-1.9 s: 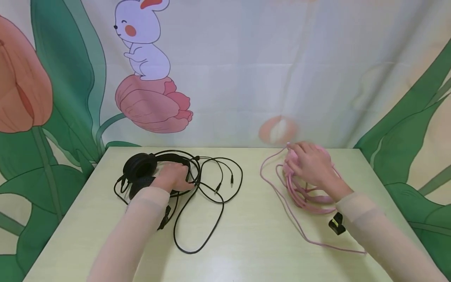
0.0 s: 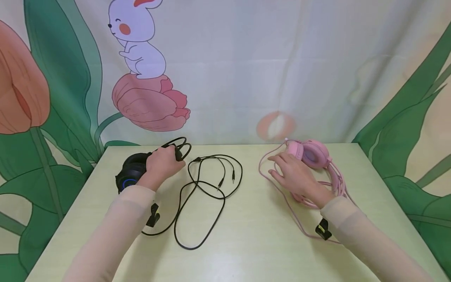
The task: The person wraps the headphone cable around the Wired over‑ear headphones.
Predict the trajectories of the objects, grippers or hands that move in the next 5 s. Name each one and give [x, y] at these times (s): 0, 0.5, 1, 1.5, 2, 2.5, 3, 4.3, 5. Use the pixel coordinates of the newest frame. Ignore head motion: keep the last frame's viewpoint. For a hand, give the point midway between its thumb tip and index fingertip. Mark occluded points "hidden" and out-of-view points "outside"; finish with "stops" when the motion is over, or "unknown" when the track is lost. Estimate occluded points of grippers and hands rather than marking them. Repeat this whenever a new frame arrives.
black wired over-ear headphones: [144, 167] [157, 164] [164, 163] [184, 159] [208, 159] [220, 160] [224, 161] [227, 168] [225, 166]
left hand: [178, 157] [175, 143] [173, 139] [182, 137] [195, 143] [204, 149] [207, 156] [204, 162] [197, 154]

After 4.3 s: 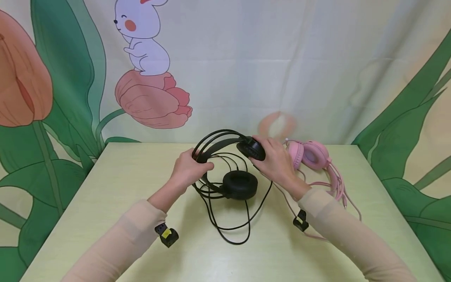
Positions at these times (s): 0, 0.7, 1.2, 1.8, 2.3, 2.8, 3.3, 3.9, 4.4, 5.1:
black wired over-ear headphones: [228, 166] [226, 164] [221, 157] [212, 149] [209, 142] [194, 141] [186, 145] [189, 150] [201, 152] [214, 153]
left hand: [205, 160] [199, 152] [189, 149] [178, 143] [172, 139] [158, 139] [153, 142] [157, 143] [169, 142] [186, 141]
right hand: [245, 147] [241, 146] [246, 147] [241, 176] [233, 191] [255, 178] [263, 163] [254, 174] [242, 168] [235, 154]

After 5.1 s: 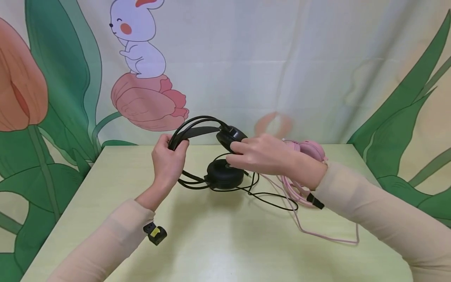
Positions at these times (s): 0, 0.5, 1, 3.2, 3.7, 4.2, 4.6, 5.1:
black wired over-ear headphones: [211, 154] [222, 164] [224, 172] [226, 124] [206, 120] [193, 118] [194, 130] [194, 138]
left hand: [183, 142] [191, 149] [192, 154] [185, 135] [171, 132] [162, 133] [162, 135] [164, 137]
right hand: [231, 154] [236, 144] [244, 139] [224, 156] [223, 175] [232, 184] [235, 174] [234, 169]

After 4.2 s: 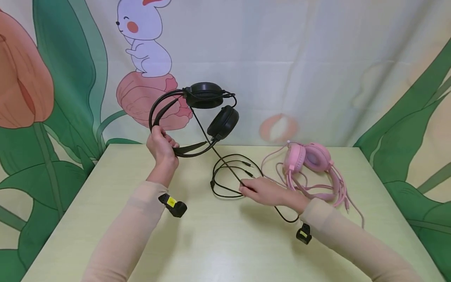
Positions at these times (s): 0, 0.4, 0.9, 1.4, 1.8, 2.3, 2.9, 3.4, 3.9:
black wired over-ear headphones: [198, 118] [199, 131] [199, 139] [200, 143] [207, 146] [217, 152] [227, 159] [229, 167] [231, 173]
left hand: [167, 133] [166, 135] [169, 136] [173, 137] [180, 137] [191, 141] [196, 145] [193, 150] [192, 154]
right hand: [236, 185] [240, 176] [239, 171] [247, 159] [250, 152] [255, 140] [265, 129] [262, 125] [258, 128]

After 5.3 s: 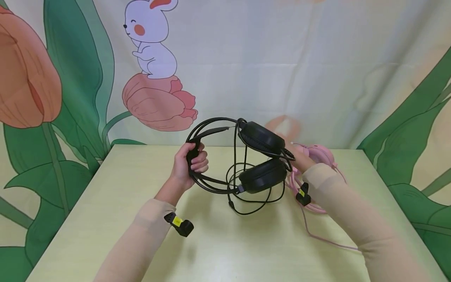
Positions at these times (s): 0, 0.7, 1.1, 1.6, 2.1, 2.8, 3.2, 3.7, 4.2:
black wired over-ear headphones: [241, 156] [240, 136] [232, 128] [219, 124] [214, 130] [214, 135] [213, 136] [209, 138] [202, 141]
left hand: [196, 147] [196, 138] [192, 134] [184, 134] [180, 137] [179, 139] [178, 137] [175, 137] [170, 137]

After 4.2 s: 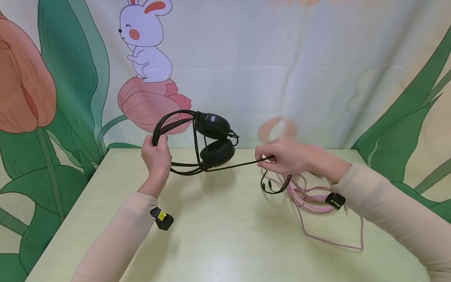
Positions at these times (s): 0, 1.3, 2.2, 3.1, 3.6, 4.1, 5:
black wired over-ear headphones: [198, 143] [218, 173] [225, 182] [237, 174] [243, 158] [241, 145] [226, 143]
left hand: [165, 140] [191, 153] [192, 159] [197, 157] [200, 150] [198, 145] [188, 146]
right hand: [252, 161] [258, 132] [263, 123] [253, 140] unknown

